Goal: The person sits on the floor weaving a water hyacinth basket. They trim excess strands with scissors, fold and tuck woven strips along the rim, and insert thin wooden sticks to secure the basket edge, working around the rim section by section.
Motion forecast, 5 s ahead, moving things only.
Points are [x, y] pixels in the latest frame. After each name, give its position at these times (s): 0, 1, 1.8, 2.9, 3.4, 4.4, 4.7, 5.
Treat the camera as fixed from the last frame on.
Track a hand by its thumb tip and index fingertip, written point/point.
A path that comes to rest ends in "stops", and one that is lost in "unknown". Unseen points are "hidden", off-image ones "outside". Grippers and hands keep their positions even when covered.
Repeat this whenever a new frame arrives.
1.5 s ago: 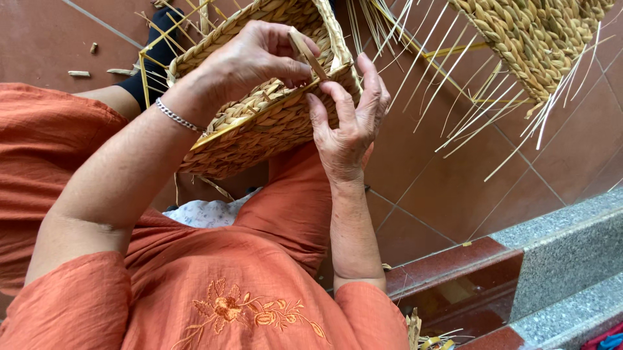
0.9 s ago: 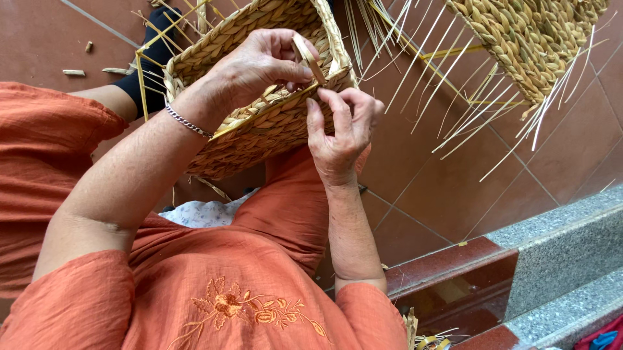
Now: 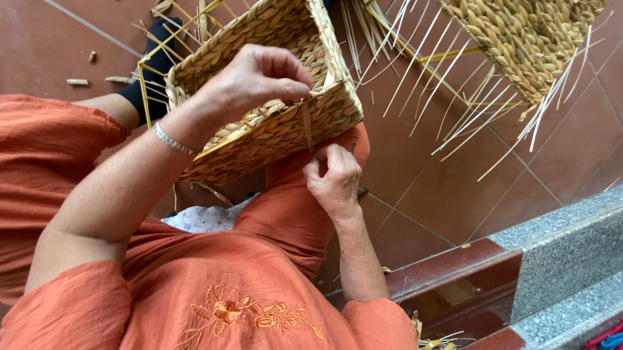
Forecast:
rectangular woven water hyacinth basket: [263, 95] [261, 81] [262, 79] [262, 84] [262, 82] [266, 74] [266, 75] [266, 69]
flat dried water hyacinth strip: [307, 124] [297, 115] [306, 55] [306, 51] [310, 52] [318, 82] [318, 88] [324, 86]
left hand: [305, 89]/[309, 82] [301, 119]/[301, 96] [296, 48]/[301, 39] [310, 59]/[310, 44] [310, 58]/[315, 38] [302, 77]/[317, 48] [308, 77]/[319, 53] [312, 75]/[328, 43]
right hand: [318, 155]/[323, 152] [281, 127]/[292, 139] [326, 80]/[354, 30] [323, 72]/[335, 70] [320, 76]/[327, 73] [321, 93]/[322, 106] [317, 104]/[322, 122] [323, 106]/[324, 127]

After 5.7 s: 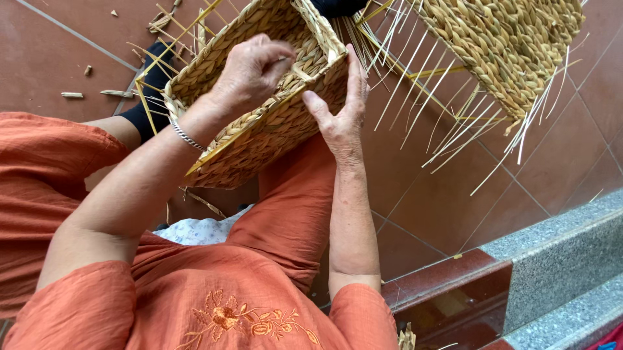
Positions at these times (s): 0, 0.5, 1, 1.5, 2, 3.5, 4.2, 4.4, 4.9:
flat dried water hyacinth strip: [299, 72] [295, 66] [303, 72] [305, 75] [312, 112] [292, 72] [300, 76] [301, 77] [305, 82]
left hand: [289, 65]/[290, 38] [288, 62]/[289, 55] [301, 77]/[302, 67] [300, 78]/[299, 70] [299, 92]/[304, 76] [290, 62]/[286, 52] [299, 72]/[299, 66] [303, 76]/[299, 70] [300, 80]/[300, 72]
right hand: [308, 95]/[352, 49] [311, 95]/[353, 46] [303, 92]/[316, 91] [306, 94]/[311, 95] [317, 126]/[322, 120] [308, 94]/[355, 49] [309, 93]/[356, 57] [306, 91]/[332, 79] [307, 99]/[313, 98]

